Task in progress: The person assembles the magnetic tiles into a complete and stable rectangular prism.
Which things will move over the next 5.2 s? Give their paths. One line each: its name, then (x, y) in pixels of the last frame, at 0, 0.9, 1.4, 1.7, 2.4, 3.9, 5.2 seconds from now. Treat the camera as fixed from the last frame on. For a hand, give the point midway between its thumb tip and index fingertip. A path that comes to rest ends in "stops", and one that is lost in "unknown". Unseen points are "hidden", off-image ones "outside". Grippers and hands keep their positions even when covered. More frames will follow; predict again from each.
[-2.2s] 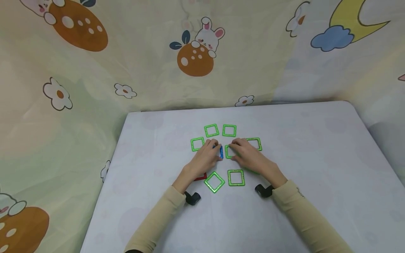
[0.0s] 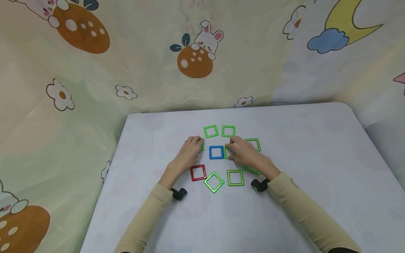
green square magnetic tile: (200, 145) (200, 144) (201, 147) (202, 148) (206, 149) stops
left hand: (203, 145) (205, 143) (206, 146) (206, 147) (209, 148) (210, 142) (211, 142)
right hand: (228, 153) (228, 153) (228, 153) (228, 153) (228, 153) (229, 152) (214, 183)

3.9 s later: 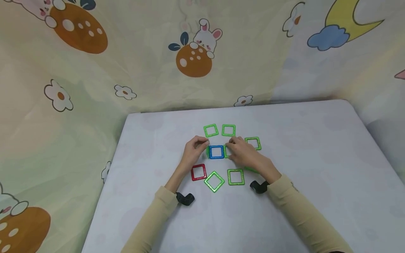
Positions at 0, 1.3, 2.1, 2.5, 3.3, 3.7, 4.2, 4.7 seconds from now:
green square magnetic tile: (215, 181) (215, 181) (215, 183) (217, 185) (218, 185) (217, 179) (217, 173) (217, 166)
right hand: (229, 151) (214, 183) (215, 185) (217, 186) (216, 180) (216, 175) (216, 170) (216, 164)

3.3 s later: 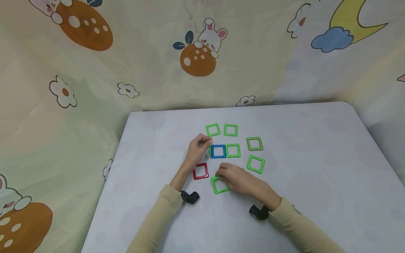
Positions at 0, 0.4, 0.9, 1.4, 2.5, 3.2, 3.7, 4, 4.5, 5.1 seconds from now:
green square magnetic tile: (220, 184) (219, 178) (219, 172) (219, 165) (218, 156) stops
right hand: (219, 180) (218, 175) (219, 170) (219, 163) (218, 157) (223, 153) (232, 165) (235, 171) (237, 177) (237, 177)

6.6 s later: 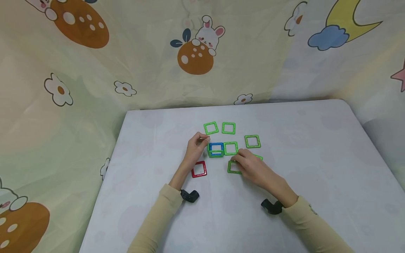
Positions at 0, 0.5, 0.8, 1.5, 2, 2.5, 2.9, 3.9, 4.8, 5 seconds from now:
green square magnetic tile: (235, 167) (235, 162) (234, 160) (232, 156) stops
right hand: (235, 164) (234, 161) (233, 159) (231, 153) (229, 152) (229, 152) (230, 152) (240, 153) (250, 159) (253, 161)

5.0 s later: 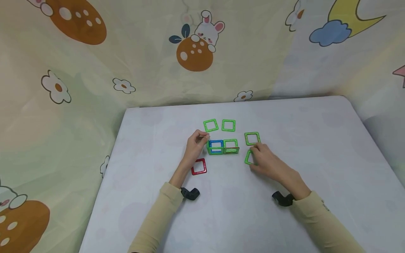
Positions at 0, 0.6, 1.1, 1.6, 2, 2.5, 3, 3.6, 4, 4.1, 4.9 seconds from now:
green square magnetic tile: (252, 158) (251, 157) (249, 156) (248, 153) (247, 151) (245, 147) (242, 145) stops
right hand: (253, 158) (254, 159) (250, 156) (248, 153) (247, 152) (247, 148) (244, 146) (242, 144) (242, 144) (242, 144) (241, 147)

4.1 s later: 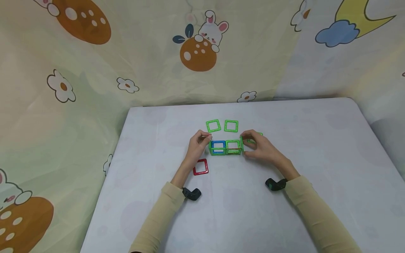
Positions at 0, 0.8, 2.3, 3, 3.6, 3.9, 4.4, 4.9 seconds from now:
blue square magnetic tile: (218, 146) (219, 147) (225, 150) stops
green square magnetic tile: (233, 145) (234, 148) (229, 164) stops
green square magnetic tile: (210, 145) (210, 145) (223, 139) stops
green square magnetic tile: (234, 151) (233, 154) (221, 165) stops
green square magnetic tile: (242, 145) (242, 147) (231, 170) (227, 172) stops
left hand: (213, 136) (214, 135) (231, 131) (225, 133) (220, 137) stops
right hand: (245, 145) (244, 149) (240, 175) (238, 174) (248, 157) (252, 146) (254, 139) (252, 138)

